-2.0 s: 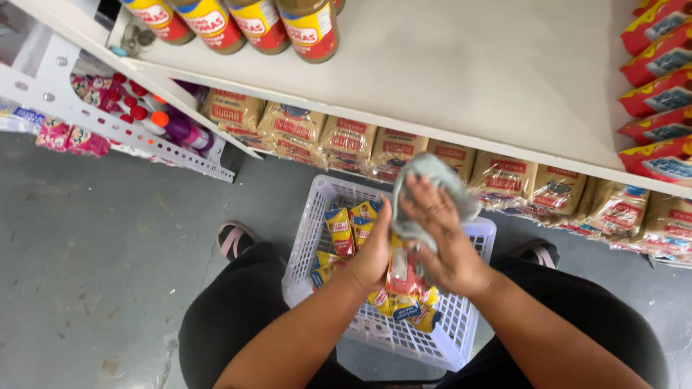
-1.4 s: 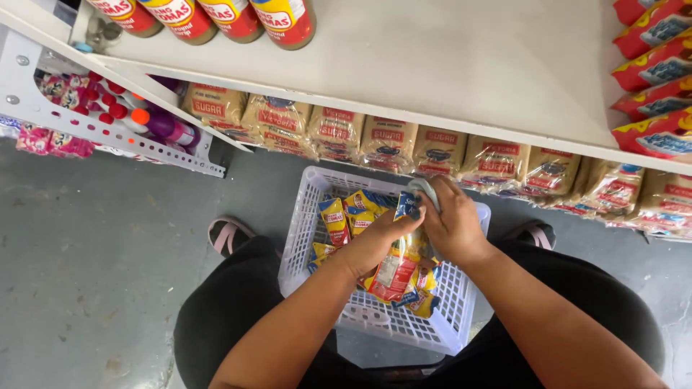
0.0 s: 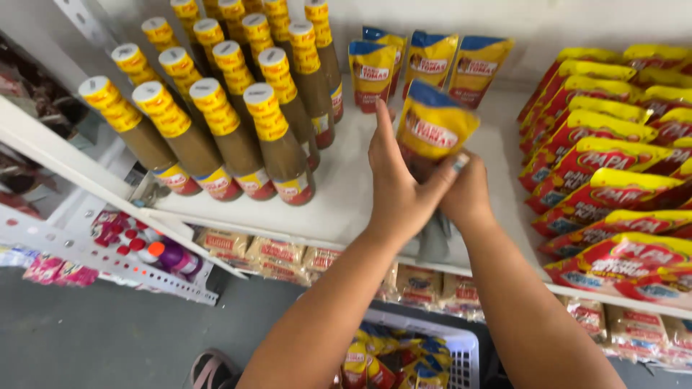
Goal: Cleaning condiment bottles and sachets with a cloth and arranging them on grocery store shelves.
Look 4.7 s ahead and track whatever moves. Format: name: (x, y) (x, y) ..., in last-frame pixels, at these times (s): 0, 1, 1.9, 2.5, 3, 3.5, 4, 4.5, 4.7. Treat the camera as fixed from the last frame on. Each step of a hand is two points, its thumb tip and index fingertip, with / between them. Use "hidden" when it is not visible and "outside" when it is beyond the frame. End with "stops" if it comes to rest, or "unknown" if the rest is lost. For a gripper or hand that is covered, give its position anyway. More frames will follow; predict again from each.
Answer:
grey cleaning cloth: (435, 232) (432, 156) (433, 156) (436, 286) (411, 367) (417, 333) (393, 380) (397, 364) (360, 368)
yellow Mang Tomas sauce pouch: (432, 130) (423, 65) (420, 68) hidden hidden hidden hidden hidden hidden
yellow Mang Tomas sauce pouch: hidden hidden hidden hidden hidden (397, 341) (368, 381) (360, 366) (347, 378)
left hand: (452, 166)/(382, 109) (418, 114)/(395, 83) (419, 116)/(393, 84) (382, 284)/(378, 266) (378, 337)/(381, 333) (387, 338)/(385, 335) (337, 383)/(363, 355) (332, 337)/(366, 329) (315, 338)/(363, 338)
right hand: (425, 168)/(427, 155) (428, 111)/(436, 93) (428, 112)/(438, 90) (456, 322)/(441, 268) (436, 383)/(416, 363) (426, 349)/(414, 329) (393, 339)/(381, 346) (412, 384)/(390, 343) outside/(322, 388)

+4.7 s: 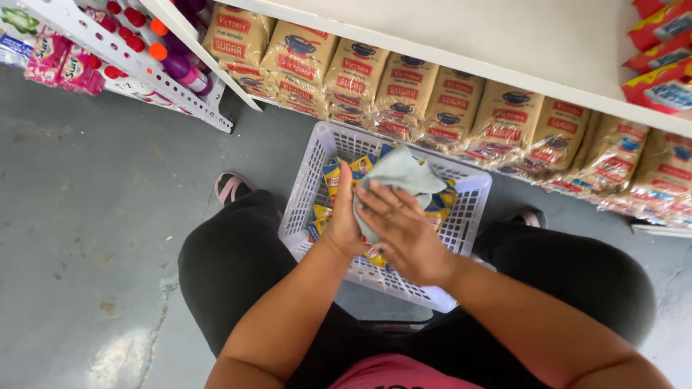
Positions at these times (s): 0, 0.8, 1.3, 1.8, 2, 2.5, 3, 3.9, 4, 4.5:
grey cleaning cloth: (398, 184) (414, 198) (398, 199) (383, 204) (388, 194) (393, 195) (417, 226) (435, 195) (442, 195) (430, 184)
yellow Mang Tomas sauce pouch: (376, 205) (386, 229) (377, 205) (367, 181) (371, 182) (374, 184) (389, 212) (404, 189) (411, 189) (404, 185)
left hand: (344, 167)/(395, 170) (383, 172)/(408, 188) (393, 165)/(388, 173) (370, 156)/(357, 156) (373, 154)/(357, 155) (353, 164)/(382, 168) (378, 177)/(407, 174) (401, 173)/(394, 164) (399, 174)/(415, 171) (360, 174)/(389, 167)
right hand: (374, 243)/(357, 202) (401, 190)/(396, 158) (392, 219)/(397, 183) (387, 224)/(385, 187) (390, 212)/(388, 178) (381, 227)/(373, 186) (396, 181)/(401, 148) (418, 162)/(421, 172) (424, 153)/(428, 166) (436, 211)/(405, 181)

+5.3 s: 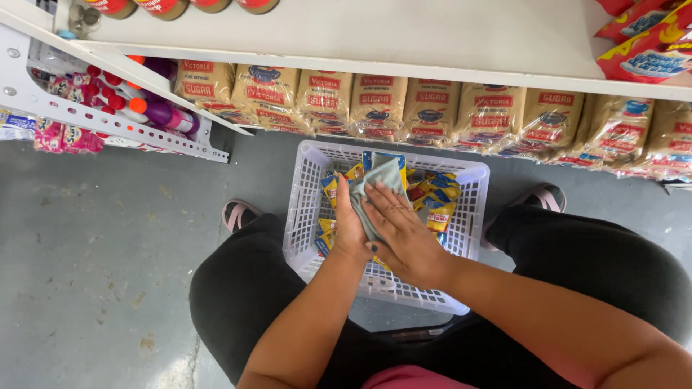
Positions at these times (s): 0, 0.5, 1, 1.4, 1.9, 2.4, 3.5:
grey cleaning cloth: (377, 194) (395, 219) (409, 216) (369, 211) (370, 215) (366, 204) (413, 186)
yellow Mang Tomas sauce pouch: (385, 189) (387, 224) (394, 229) (357, 206) hidden hidden (349, 169)
left hand: (343, 179)/(381, 173) (361, 186)/(396, 183) (380, 197)/(404, 194) (343, 175)/(366, 179) (351, 177)/(384, 184) (339, 178)/(376, 179) (341, 179)/(345, 147)
right hand: (369, 239)/(360, 198) (390, 192)/(392, 159) (406, 180)/(405, 149) (371, 228)/(361, 194) (388, 232)/(359, 203) (389, 216)/(356, 203) (429, 191)/(402, 176)

